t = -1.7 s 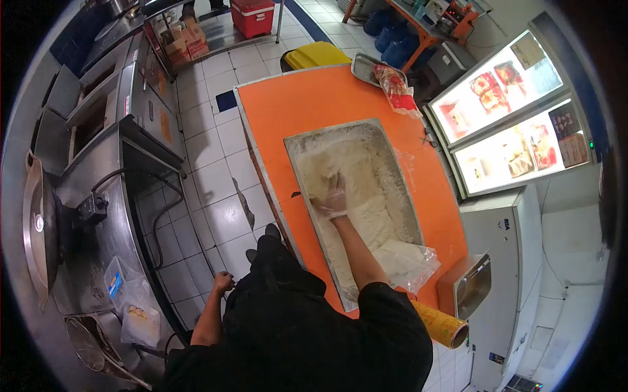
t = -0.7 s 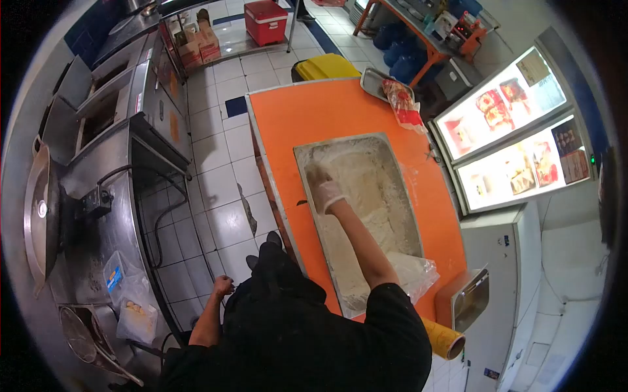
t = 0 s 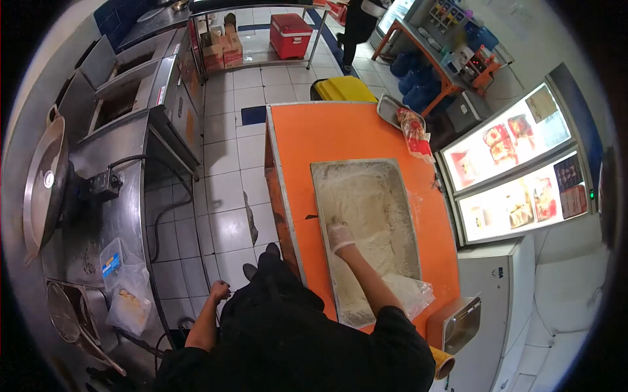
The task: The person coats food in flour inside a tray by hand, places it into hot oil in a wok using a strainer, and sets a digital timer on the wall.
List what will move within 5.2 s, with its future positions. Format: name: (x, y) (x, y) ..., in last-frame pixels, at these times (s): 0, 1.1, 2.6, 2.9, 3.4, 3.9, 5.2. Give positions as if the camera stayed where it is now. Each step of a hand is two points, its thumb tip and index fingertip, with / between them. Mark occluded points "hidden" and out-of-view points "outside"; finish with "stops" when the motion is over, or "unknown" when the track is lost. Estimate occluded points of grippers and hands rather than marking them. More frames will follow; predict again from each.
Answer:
flour-coated food pieces: (336, 222) (337, 220) hidden hidden (348, 254) (350, 233) hidden
left hand: (228, 283)/(229, 284) (231, 277)/(232, 278) (233, 291)/(232, 292) (232, 292)/(230, 292) (228, 285)/(228, 285) (222, 251)/(220, 253) (213, 263)/(209, 261)
right hand: (327, 232)/(329, 224) (332, 227)/(338, 215) (341, 244)/(340, 232) (346, 241)/(345, 229) (340, 262)/(350, 249) (340, 234)/(350, 229) (328, 221)/(336, 211)

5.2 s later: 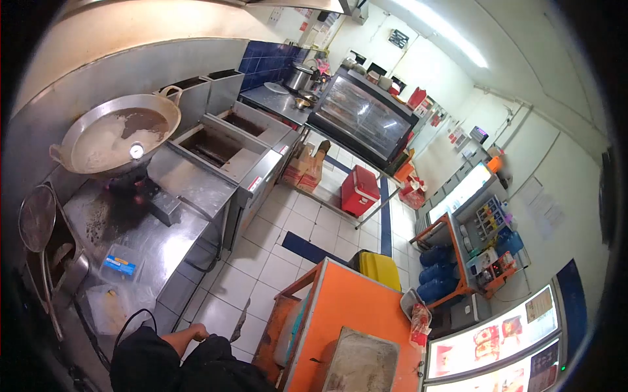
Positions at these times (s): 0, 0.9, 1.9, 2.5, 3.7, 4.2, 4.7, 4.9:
flour-coated food pieces: hidden hidden (335, 382) (336, 382) (354, 390) (357, 381) (342, 377) (346, 376)
left hand: (203, 340)/(199, 335) (205, 344)/(201, 347) (215, 354)/(214, 354) (216, 357)/(215, 358) (221, 358)/(219, 359) (218, 357)/(216, 357) (212, 355)/(211, 354) (219, 356)/(217, 357)
right hand: (327, 369)/(336, 364) (321, 387)/(329, 381) (329, 382)/(345, 379) (329, 381)/(337, 376) (355, 387)/(368, 385) (351, 382)/(356, 378) (341, 377)/(350, 373) (341, 374)/(346, 374)

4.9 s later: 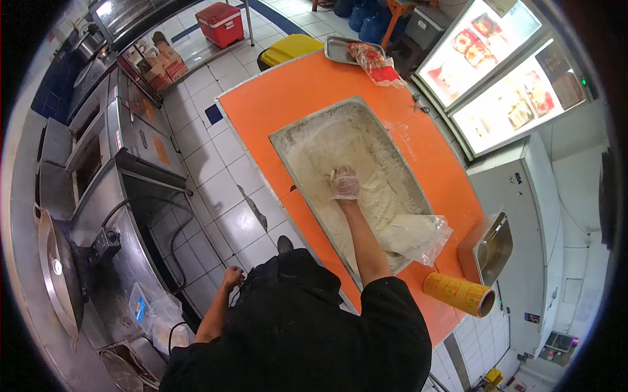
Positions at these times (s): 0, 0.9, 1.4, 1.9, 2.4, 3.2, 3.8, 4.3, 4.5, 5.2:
flour-coated food pieces: (339, 174) (334, 191) (336, 189) (346, 186) (334, 175) (333, 188) (342, 186) (328, 169) (348, 166) hidden
right hand: (331, 178)/(335, 173) (328, 185)/(342, 168) (351, 196)/(370, 180) (353, 183)/(356, 178) (321, 182)/(329, 171) (322, 202)/(324, 183) (345, 195)/(353, 181) (314, 177)/(324, 163) (336, 169)/(343, 154) (306, 182)/(300, 167)

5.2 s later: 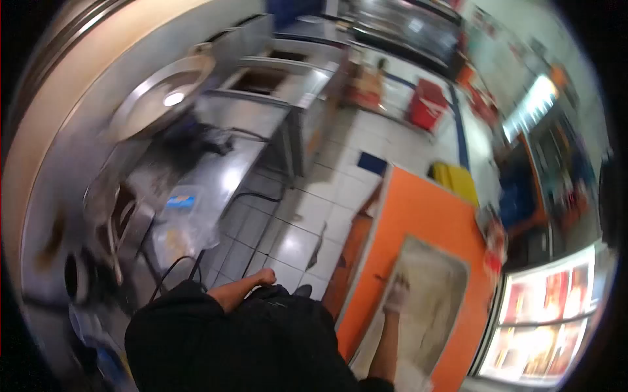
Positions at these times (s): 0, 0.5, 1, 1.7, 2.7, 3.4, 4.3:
flour-coated food pieces: hidden hidden hidden (401, 298) hidden (403, 307) (401, 315)
right hand: (390, 283)/(398, 271) (389, 294)/(399, 288) (391, 299)/(401, 294) (396, 300)/(403, 294) (411, 299)/(413, 299) (404, 305)/(406, 308) (401, 311)/(407, 314)

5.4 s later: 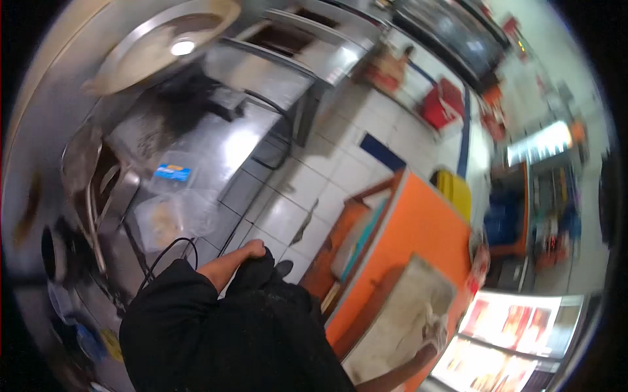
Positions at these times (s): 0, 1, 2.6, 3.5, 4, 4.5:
flour-coated food pieces: (432, 321) (207, 13) (211, 30) stops
left hand: (262, 247)/(260, 245) (232, 270)/(230, 270) (255, 269)/(258, 273) (200, 241)/(206, 242) (373, 310)/(382, 305) (382, 339)/(382, 335)
right hand: (432, 314)/(436, 317) (181, 8)/(187, 5) (215, 6)/(212, 6) (238, 149)/(230, 158) (384, 329)/(375, 318) (389, 350)/(392, 343)

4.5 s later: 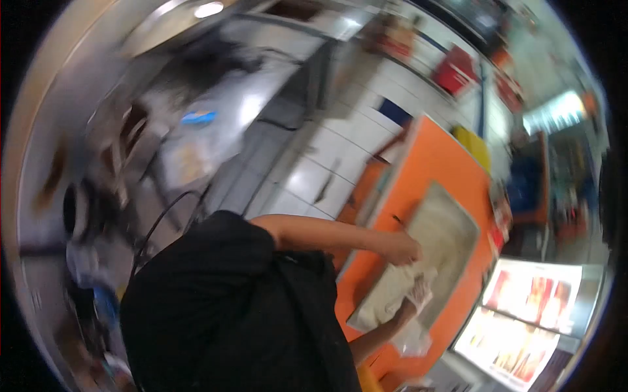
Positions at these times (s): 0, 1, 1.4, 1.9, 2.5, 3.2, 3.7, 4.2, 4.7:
clear plastic food bag: (191, 157) (192, 157) (194, 157) (194, 157) (194, 157) (181, 164) stops
yellow food pieces: (187, 160) (187, 160) (187, 160) (187, 160) (187, 160) (182, 156) (189, 146) (187, 118) (107, 116)
left hand: (408, 260)/(407, 257) (163, 179)/(164, 173) (188, 166)/(190, 159) (392, 244)/(390, 239) (384, 231)/(387, 225) (115, 181)/(119, 183) (112, 191)/(114, 194) (109, 206)/(111, 204) (108, 222)/(110, 221)
right hand: (415, 283)/(418, 275) (206, 135)/(210, 130) (229, 133)/(222, 143) (404, 268)/(394, 257) (409, 298)/(414, 300) (176, 155)/(175, 145) (181, 142)/(183, 137) (177, 112)/(181, 110) (99, 120)/(101, 106)

